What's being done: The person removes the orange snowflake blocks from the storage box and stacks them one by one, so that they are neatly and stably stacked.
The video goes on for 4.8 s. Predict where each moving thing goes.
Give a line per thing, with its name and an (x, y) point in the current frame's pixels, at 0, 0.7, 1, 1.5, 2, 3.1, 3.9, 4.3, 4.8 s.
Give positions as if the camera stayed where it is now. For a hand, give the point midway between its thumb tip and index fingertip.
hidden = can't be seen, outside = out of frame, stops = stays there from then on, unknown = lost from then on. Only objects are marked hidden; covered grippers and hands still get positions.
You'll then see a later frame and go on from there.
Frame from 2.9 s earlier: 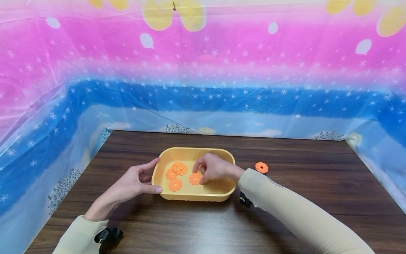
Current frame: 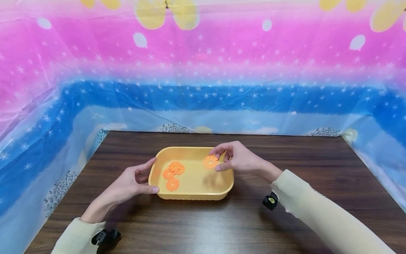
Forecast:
orange snowflake block: (211, 162) (234, 158) (246, 158) (260, 162) (260, 163) stops
right hand: (208, 160) (231, 158) (242, 157) (255, 161) (256, 161) (255, 164) (255, 160) (246, 154) (221, 149)

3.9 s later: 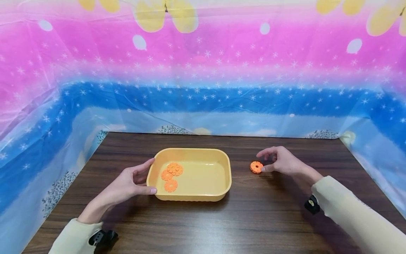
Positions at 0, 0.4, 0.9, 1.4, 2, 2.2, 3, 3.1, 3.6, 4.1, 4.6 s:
right hand: (252, 161) (244, 154) (219, 149) (183, 152) (166, 169) (167, 173) (169, 182) stops

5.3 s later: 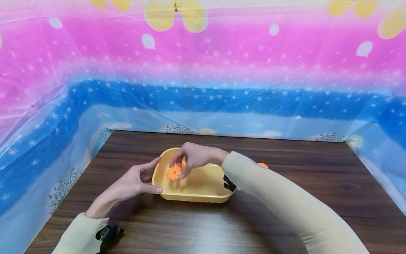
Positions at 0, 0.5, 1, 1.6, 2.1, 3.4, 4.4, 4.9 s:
orange snowflake block: (175, 173) (186, 168) (212, 161) (241, 161) (262, 164) (263, 167) stops
right hand: (174, 171) (184, 167) (208, 160) (236, 160) (256, 163) (257, 166) stops

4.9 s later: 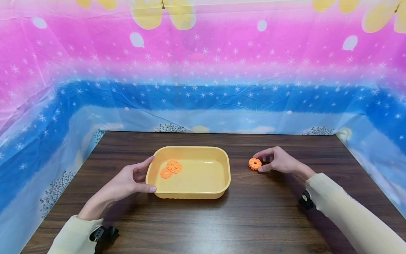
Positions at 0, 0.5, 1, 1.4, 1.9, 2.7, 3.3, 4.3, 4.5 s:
right hand: (250, 162) (251, 162) (250, 154) (233, 151) (208, 147) (172, 159) (172, 166) (169, 172) (168, 172)

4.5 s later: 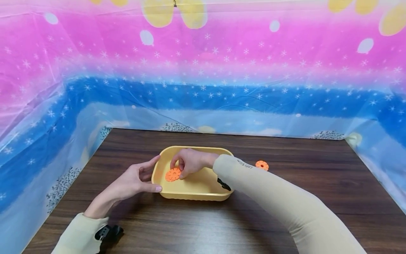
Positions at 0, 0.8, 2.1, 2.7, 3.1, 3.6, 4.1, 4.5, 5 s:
orange snowflake block: (176, 172) (171, 169) (184, 153) (209, 154) (226, 155) (244, 159) (262, 160) (263, 163) (263, 165)
right hand: (173, 171) (171, 167) (183, 152) (207, 153) (223, 154) (240, 158) (256, 159) (259, 162) (258, 163)

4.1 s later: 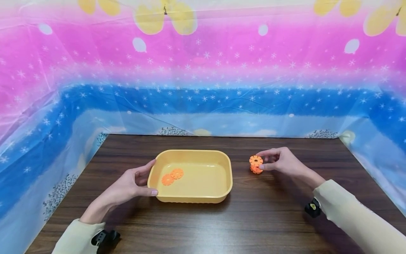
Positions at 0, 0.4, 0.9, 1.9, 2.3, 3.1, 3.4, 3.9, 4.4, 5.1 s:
right hand: (251, 160) (254, 163) (254, 164) (253, 165) (253, 165) (253, 161) (250, 158) (236, 155) (212, 156) (181, 161)

